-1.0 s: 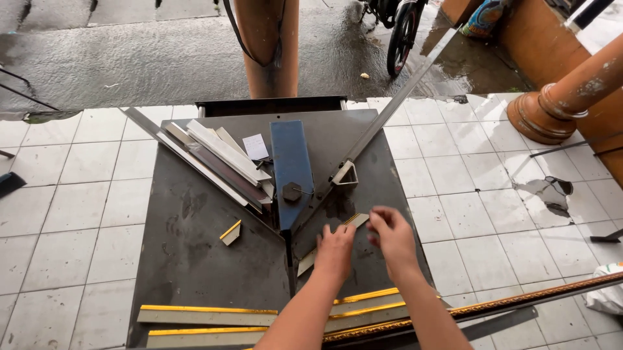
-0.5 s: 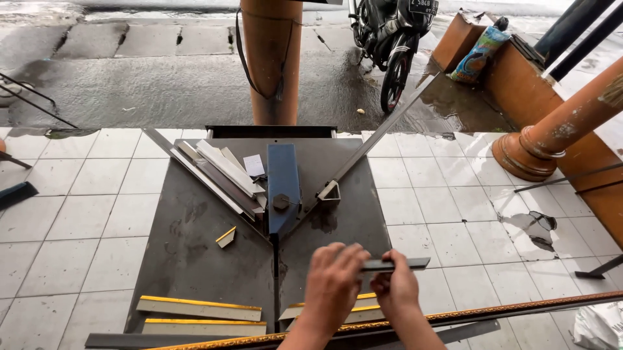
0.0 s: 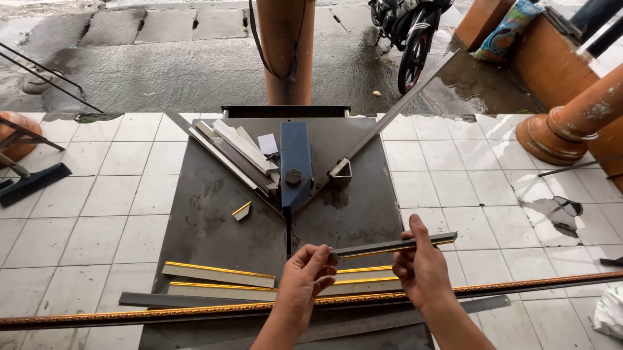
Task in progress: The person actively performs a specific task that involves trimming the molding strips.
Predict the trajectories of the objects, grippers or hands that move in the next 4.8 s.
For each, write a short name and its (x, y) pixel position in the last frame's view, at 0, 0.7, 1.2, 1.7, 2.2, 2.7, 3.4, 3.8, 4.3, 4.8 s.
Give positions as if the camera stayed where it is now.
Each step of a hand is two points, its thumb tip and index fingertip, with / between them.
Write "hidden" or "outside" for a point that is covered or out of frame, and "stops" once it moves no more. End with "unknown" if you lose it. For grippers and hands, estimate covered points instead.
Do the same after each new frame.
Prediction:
gray molding strip with gold edge: (389, 246) (382, 252) (355, 280) (357, 274) stops
gray molding strip with gold edge: (219, 275) (219, 275) (219, 275) (219, 275) (219, 275) (234, 263) (251, 251) stops
small gold-edged molding offcut: (241, 211) (241, 211) (241, 211) (241, 211) (241, 211) (241, 211) (255, 218) (354, 258) (450, 217) hidden
left hand: (327, 246)/(327, 256) (283, 265)/(286, 281) (274, 275)/(270, 307) (310, 256)/(341, 253) (246, 281)/(256, 271) (237, 262)/(243, 261) (256, 227)/(253, 219) (338, 262)/(344, 261) (390, 240)/(390, 266) (361, 252)/(372, 281)
right hand: (414, 215)/(406, 236) (417, 239)/(404, 257) (395, 272)/(377, 294) (336, 280)/(316, 255) (348, 264)/(345, 259) (311, 268)/(308, 266) (297, 258)/(290, 257) (353, 261)/(348, 260) (451, 221)/(445, 223) (411, 199)/(407, 204)

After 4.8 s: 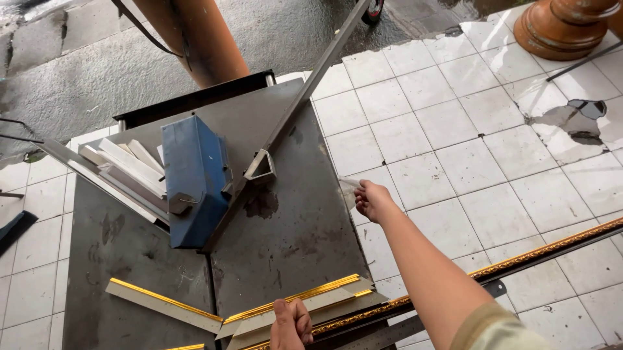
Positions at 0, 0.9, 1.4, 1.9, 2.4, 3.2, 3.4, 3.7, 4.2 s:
gray molding strip with gold edge: (164, 305) (166, 301) (163, 246) (172, 247) (168, 247) (170, 224) (166, 232) (169, 244) (188, 294)
tiny gold-edged molding tip: hidden hidden hidden hidden hidden (201, 260) (201, 260) (206, 279) (231, 290)
left hand: (278, 293)/(300, 327) (181, 343)/(172, 309) (171, 301)/(159, 256) (174, 304)/(163, 256) (171, 307)/(160, 257) (165, 269)/(164, 230) (161, 283)/(160, 243) (167, 296)/(163, 258) (201, 298)/(192, 279)
right hand: (360, 180)/(357, 188) (229, 280)/(242, 260) (237, 287)/(256, 250) (236, 287)/(255, 249) (237, 286)/(256, 249) (237, 259)/(253, 223) (240, 271)/(257, 234) (212, 280)/(224, 263) (201, 290)/(230, 284)

